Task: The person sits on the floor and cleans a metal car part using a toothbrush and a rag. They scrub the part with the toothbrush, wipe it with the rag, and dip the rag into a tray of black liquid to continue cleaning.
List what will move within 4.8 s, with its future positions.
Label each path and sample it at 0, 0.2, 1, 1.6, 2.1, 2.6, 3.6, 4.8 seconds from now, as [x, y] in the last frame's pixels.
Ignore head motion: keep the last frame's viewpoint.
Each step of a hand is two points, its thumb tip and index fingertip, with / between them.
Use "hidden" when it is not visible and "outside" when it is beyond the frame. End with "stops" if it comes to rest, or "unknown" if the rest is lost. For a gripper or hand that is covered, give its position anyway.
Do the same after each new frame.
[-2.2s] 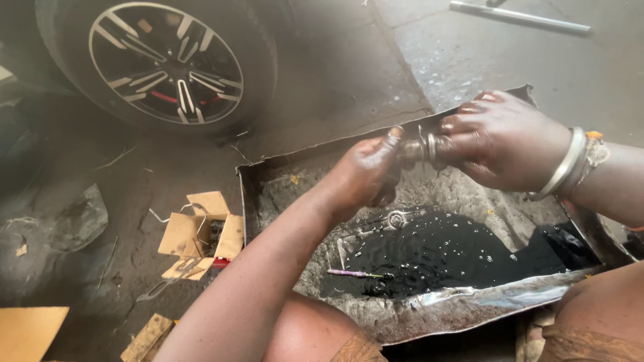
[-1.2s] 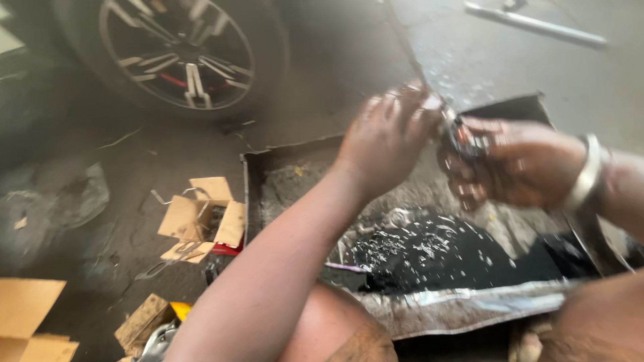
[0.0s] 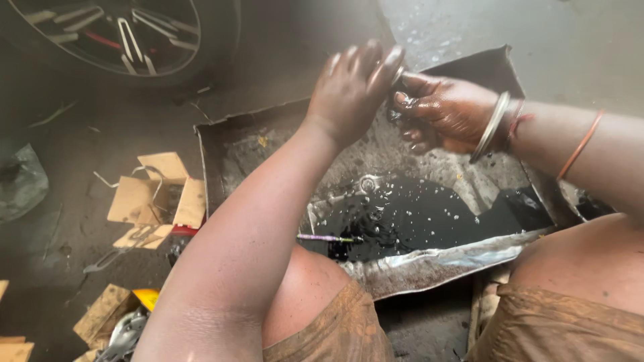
short flanged metal fitting: [397, 78] [397, 89] [395, 123] [366, 131] [330, 133] [362, 168] [363, 165] [174, 94]
small black oily rag: [399, 109] [408, 102] [412, 121] [393, 141] [413, 122] [415, 148] hidden hidden
left hand: [371, 89]/[395, 44] [379, 90]/[392, 60] [379, 148]/[390, 112] [365, 144]/[368, 122] [358, 149]/[340, 117] [366, 199]/[355, 131] [361, 192]/[370, 144] [194, 149]/[174, 126]
right hand: [397, 104]/[385, 100] [400, 104]/[388, 107] [418, 135]/[399, 140] [392, 159]/[378, 146] [413, 131]/[420, 123] [406, 147]/[416, 140] [364, 167]/[358, 152] [467, 91]/[458, 71]

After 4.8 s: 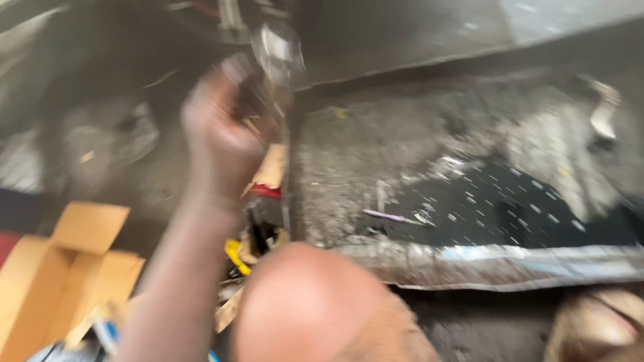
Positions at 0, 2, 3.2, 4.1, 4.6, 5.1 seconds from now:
bent metal pipe with flanged ends: [606, 106] [606, 106] [606, 106] [522, 224] [528, 222] [585, 157]
green and purple toothbrush: [396, 217] [396, 217] [385, 230] [396, 230] [382, 222] [416, 141]
left hand: [286, 111]/[271, 86] [206, 202]/[218, 193] [371, 243]/[378, 235] [388, 233]/[382, 236] [376, 230]/[391, 230] [431, 174]/[448, 167]
right hand: [597, 71]/[589, 46] outside/[635, 100] [580, 197]/[591, 151] [534, 247]/[520, 212] [538, 255]/[534, 230] [584, 187]/[561, 180]

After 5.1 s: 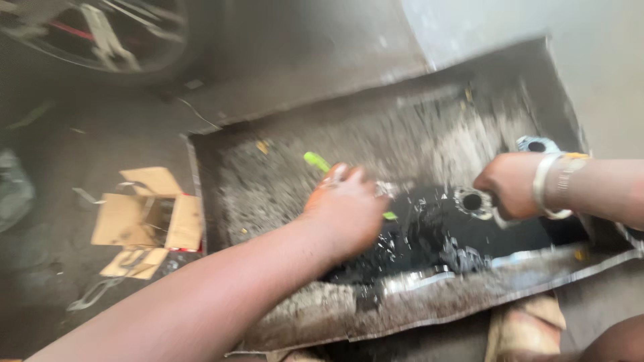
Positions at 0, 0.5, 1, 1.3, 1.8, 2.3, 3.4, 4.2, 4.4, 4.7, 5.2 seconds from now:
bent metal pipe with flanged ends: [508, 181] [465, 176] [570, 98] [598, 114] outside outside outside outside [533, 120] [538, 138] [547, 166]
green and purple toothbrush: [349, 186] [367, 189] [352, 210] [402, 241] [429, 224] [448, 238] [441, 195] [446, 180] [340, 184] [285, 230] [300, 281]
left hand: [371, 219]/[386, 205] [379, 200]/[411, 167] [346, 204]/[391, 172] [418, 229]/[441, 208] [435, 229]/[469, 208] [480, 250]/[484, 224] [463, 202]/[480, 188] [458, 185]/[470, 153] [355, 195]/[365, 185] [300, 259]/[300, 251] [426, 248]/[407, 226]
right hand: [509, 204]/[489, 197] [462, 189]/[469, 179] [447, 175]/[451, 122] [455, 189]/[469, 162] [480, 176]/[499, 157] [498, 215]/[505, 199] [505, 149]/[518, 125] [511, 131]/[526, 97] [501, 151]/[506, 125] [490, 190]/[494, 175] [506, 203]/[503, 188]

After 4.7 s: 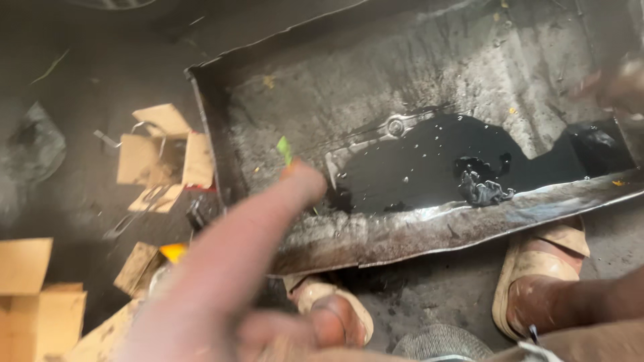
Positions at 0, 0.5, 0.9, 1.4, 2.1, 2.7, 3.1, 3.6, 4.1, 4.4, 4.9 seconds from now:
bent metal pipe with flanged ends: [581, 43] [589, 79] [550, 85] [504, 92] [570, 32] [522, 29] outside outside outside outside outside
green and purple toothbrush: [297, 169] [314, 218] [314, 218] [314, 218] hidden hidden hidden hidden hidden hidden hidden
blue hacksaw blade piece: hidden hidden hidden hidden outside [446, 28] outside outside outside outside outside
left hand: [313, 198]/[313, 191] [441, 183]/[424, 164] [468, 230]/[461, 218] [418, 234]/[423, 220] [483, 12]/outside [478, 28]/outside [578, 9]/outside [569, 38]/outside [596, 88]/[643, 9] [595, 174]/outside [552, 144]/outside
right hand: [516, 113]/[523, 98] [532, 126]/[532, 111] [496, 127]/[495, 115] [471, 128]/[458, 110] [513, 101]/[480, 47] [484, 75]/[458, 29] [572, 49]/outside [601, 58]/[513, 3] [570, 97]/[537, 24] [600, 104]/outside [588, 114]/outside

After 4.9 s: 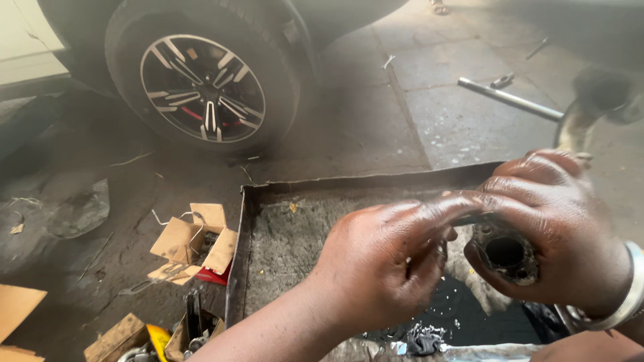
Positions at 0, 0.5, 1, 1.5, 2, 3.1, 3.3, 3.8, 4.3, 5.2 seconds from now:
bent metal pipe with flanged ends: [572, 146] [487, 230] [609, 188] [484, 236] [483, 235] [578, 184] [529, 198] [518, 195] [566, 185] [558, 199]
blue hacksaw blade piece: [473, 218] [452, 215] [454, 211] [456, 206] [458, 202] [431, 255] [427, 262] [459, 273] [371, 205] [446, 246]
left hand: [437, 251]/[471, 197] [434, 251]/[456, 195] [471, 278]/[474, 253] [452, 255]/[460, 217] [448, 241]/[453, 207] [426, 265]/[460, 240] [415, 273]/[442, 256] [433, 280]/[447, 252] [364, 220]/[350, 212] [446, 275]/[446, 257]
right hand: [479, 256]/[460, 199] [475, 244]/[471, 200] [471, 223]/[492, 214] [478, 222]/[485, 201] [473, 219]/[480, 169] [484, 244]/[438, 164] [456, 260]/[410, 184] [465, 269]/[424, 170] [467, 250]/[477, 140] [509, 264]/[443, 167]

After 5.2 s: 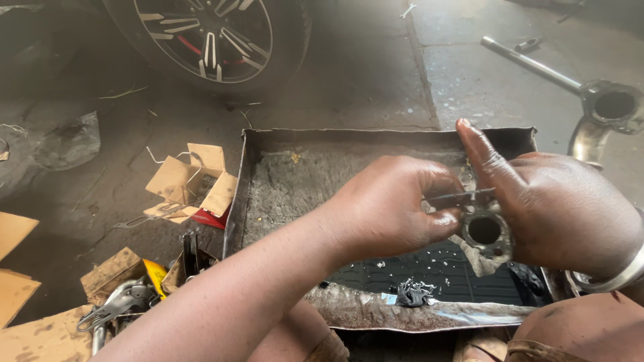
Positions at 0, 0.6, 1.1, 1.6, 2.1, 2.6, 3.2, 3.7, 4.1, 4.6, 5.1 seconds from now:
bent metal pipe with flanged ends: [582, 161] [546, 169] [553, 166] [550, 166] [534, 179] [522, 189] [502, 166] [380, 134] [508, 124] [550, 140] [554, 215]
blue hacksaw blade piece: [461, 198] [462, 195] [449, 220] [435, 244] [436, 252] [433, 262] [404, 224] [415, 228] [426, 232] [425, 223] [432, 219]
left hand: [457, 225]/[458, 209] [454, 215]/[445, 203] [420, 320]/[442, 313] [439, 269]/[427, 242] [437, 288]/[433, 265] [440, 297]/[444, 261] [434, 268]/[417, 202] [355, 163]/[342, 147] [411, 234]/[438, 163] [461, 246]/[459, 182] [438, 218]/[440, 187]
right hand: [514, 224]/[465, 119] [496, 242]/[451, 134] [505, 235]/[444, 145] [485, 231]/[427, 156] [457, 251]/[416, 191] [456, 279]/[397, 227] [437, 227]/[393, 140] [393, 210]/[386, 185] [435, 174]/[433, 134] [464, 165]/[455, 149] [456, 173]/[470, 176]

